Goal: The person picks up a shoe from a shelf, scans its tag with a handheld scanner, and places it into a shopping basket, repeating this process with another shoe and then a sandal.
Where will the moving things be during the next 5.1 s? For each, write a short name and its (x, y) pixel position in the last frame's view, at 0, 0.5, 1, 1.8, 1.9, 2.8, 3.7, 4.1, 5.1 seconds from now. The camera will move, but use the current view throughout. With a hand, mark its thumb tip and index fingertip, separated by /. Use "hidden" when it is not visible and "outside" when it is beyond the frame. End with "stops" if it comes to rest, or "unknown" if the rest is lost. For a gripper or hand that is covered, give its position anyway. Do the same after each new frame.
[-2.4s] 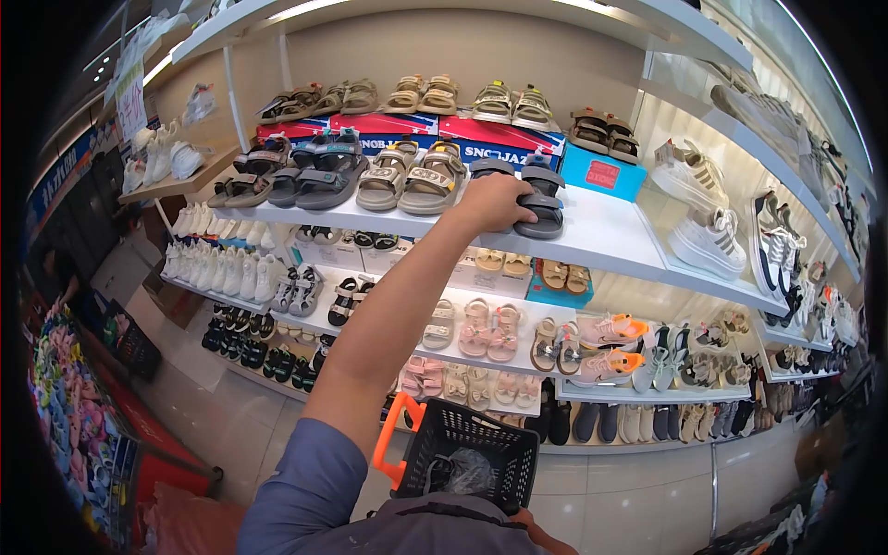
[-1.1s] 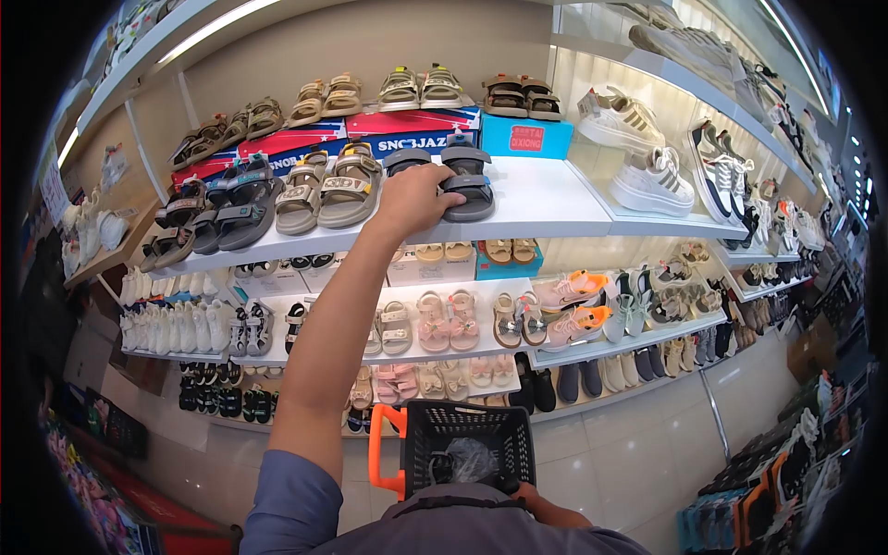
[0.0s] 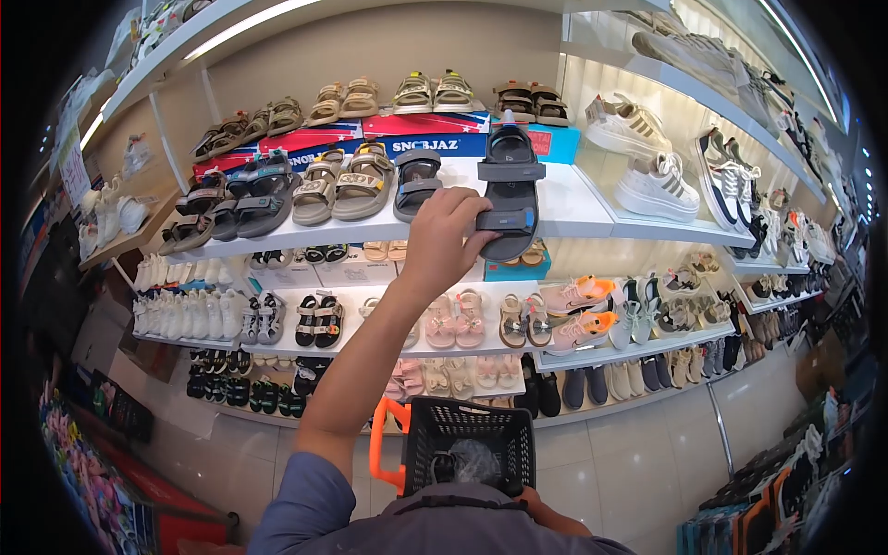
dark gray sandal with blue accents: (509, 191) (491, 299) (493, 388) (487, 385) (486, 386) (439, 350) (452, 357) (455, 350) (467, 377)
black handheld barcode scanner: (507, 472) (505, 460) (545, 393) (536, 391) (537, 391) (518, 407) (501, 435) (509, 427) (551, 405)
left hand: (491, 235)/(487, 208) (473, 338)/(470, 318) (468, 426)/(469, 406) (467, 447)/(465, 421) (472, 450)/(469, 417) (432, 386)/(428, 362) (434, 378)/(428, 352) (433, 377)/(424, 353) (442, 404)/(440, 403)
right hand: (506, 500)/(513, 491) (497, 481)/(507, 469) (513, 417)/(524, 388) (501, 411)/(517, 382) (502, 412)/(519, 382) (481, 421)/(486, 402) (472, 449)/(473, 428) (475, 456)/(478, 426) (517, 420)/(518, 397)

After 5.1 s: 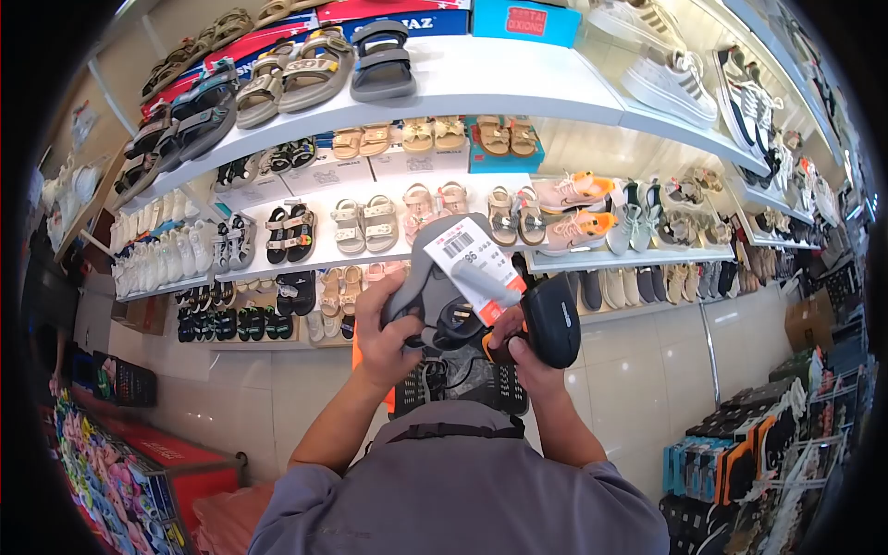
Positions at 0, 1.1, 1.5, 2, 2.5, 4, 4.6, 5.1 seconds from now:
dark gray sandal with blue accents: (447, 284) (467, 321) (492, 325) (481, 342) (443, 352) hidden hidden hidden
dark gray sandal with blue accents: (382, 62) (382, 62) (382, 62) (382, 62) (382, 62) (382, 62) (389, 60) (389, 104)
black handheld barcode scanner: (551, 321) (528, 314) (538, 309) (519, 323) (484, 347) (442, 353) (450, 347) (464, 330)
left hand: (419, 319)/(415, 320) (451, 354)/(455, 336) (482, 372)/(475, 337) (481, 386)/(472, 367) (448, 379)/(437, 371) (412, 304)/(412, 297) (373, 63)/(365, 41) (357, 150)/(359, 117)
right hand: (510, 339)/(511, 309) (492, 336)/(505, 309) (506, 333)/(520, 308) (499, 348)/(505, 328) (470, 367)/(480, 360) (429, 376)/(443, 361) (435, 371)/(447, 360) (441, 354)/(448, 350)

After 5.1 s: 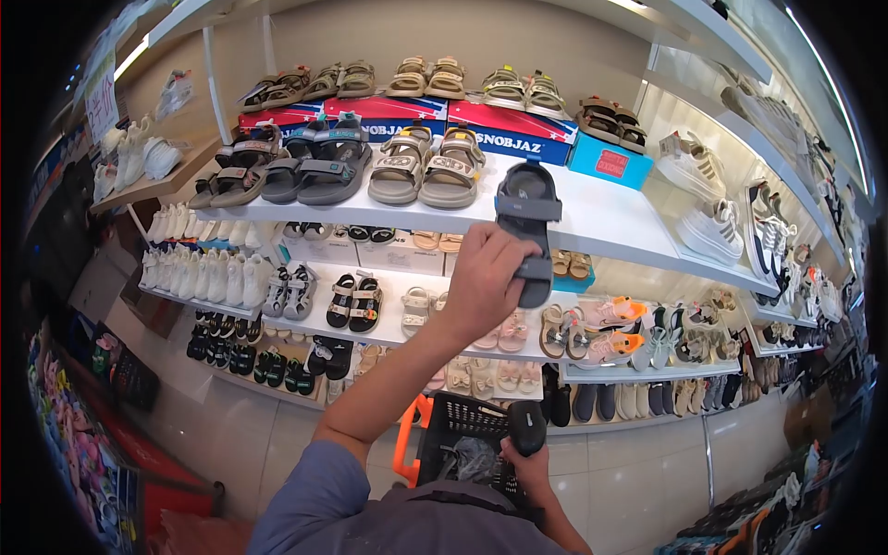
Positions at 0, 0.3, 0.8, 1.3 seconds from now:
dark gray sandal with blue accents: (526, 232) (530, 365) (498, 387) (507, 382)
black handheld barcode scanner: (526, 426) (558, 408) (542, 400) (553, 404)
left hand: (515, 273)/(534, 251) (501, 400)/(525, 383) (487, 423)/(506, 412) (485, 423)/(507, 414)
right hand: (503, 444)/(508, 441) (529, 424)/(536, 404) (513, 424)/(519, 393) (522, 426)/(525, 391)

